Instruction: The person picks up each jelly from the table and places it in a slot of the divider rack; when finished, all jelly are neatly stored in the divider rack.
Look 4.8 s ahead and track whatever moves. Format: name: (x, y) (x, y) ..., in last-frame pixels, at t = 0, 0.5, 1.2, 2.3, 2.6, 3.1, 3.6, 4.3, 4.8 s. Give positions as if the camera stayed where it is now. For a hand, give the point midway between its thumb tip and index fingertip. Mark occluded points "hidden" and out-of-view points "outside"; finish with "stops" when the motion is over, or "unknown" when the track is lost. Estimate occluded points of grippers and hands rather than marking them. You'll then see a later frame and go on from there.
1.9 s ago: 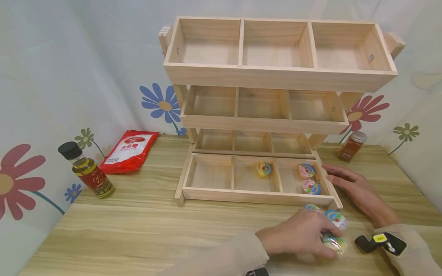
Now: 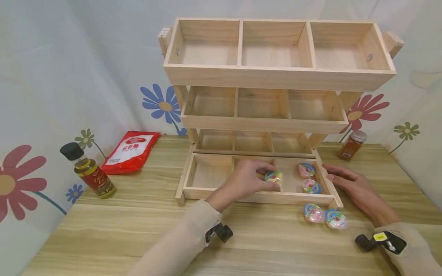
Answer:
yellow jelly cup: (274, 178) (267, 176) (266, 181) stops
left hand: (272, 179) (265, 176) (263, 180) (264, 183) (265, 183) (263, 182) (260, 178) (297, 185) (312, 199)

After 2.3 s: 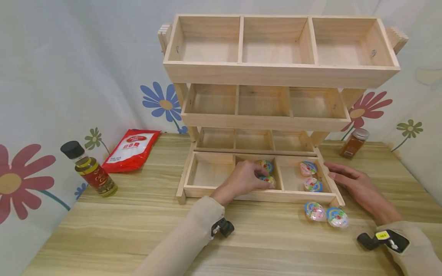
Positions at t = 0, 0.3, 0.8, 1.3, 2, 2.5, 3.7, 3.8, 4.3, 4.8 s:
left hand: (265, 181) (266, 181) (264, 181) (261, 177) (299, 184) (314, 198) (312, 210) (311, 212) stops

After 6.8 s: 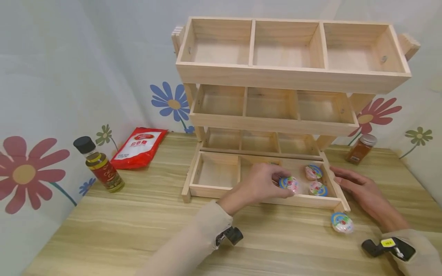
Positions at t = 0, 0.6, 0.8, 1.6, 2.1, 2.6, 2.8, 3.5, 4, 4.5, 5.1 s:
pink jelly cup: (289, 184) (264, 171) (257, 168) (231, 158) (229, 158) (228, 162) stops
left hand: (286, 184) (262, 172) (254, 169) (230, 158) (226, 157) (226, 160) (226, 162) (226, 164) (225, 163) (239, 160) (292, 182)

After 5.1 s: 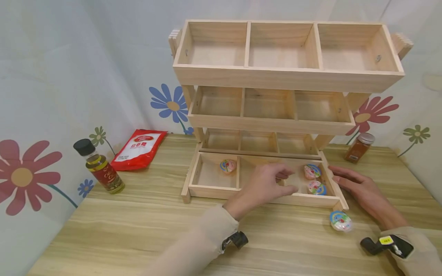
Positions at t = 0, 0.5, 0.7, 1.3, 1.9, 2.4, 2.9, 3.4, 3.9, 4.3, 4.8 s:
white jelly cup with blue-rimmed lid: (340, 222) (340, 222) (340, 222) (340, 221) (340, 221) (340, 221) (340, 221) (340, 221) (340, 219) (325, 209) (286, 190)
left hand: (290, 181) (320, 197) (329, 204) (336, 215) (336, 216) (336, 218) (335, 219) (336, 220) (336, 219) (319, 208) (281, 190)

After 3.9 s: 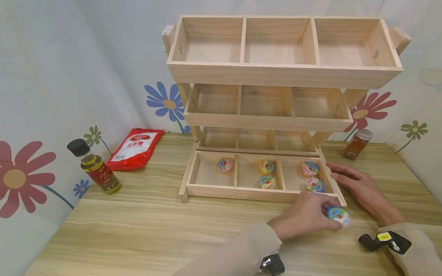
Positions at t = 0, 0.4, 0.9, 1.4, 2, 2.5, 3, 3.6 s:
white jelly cup with blue-rimmed lid: (338, 216) (323, 206) (284, 188) (247, 174) (222, 164) (221, 173) (222, 177) (223, 178)
left hand: (334, 217) (317, 205) (279, 189) (244, 174) (219, 164) (218, 175) stops

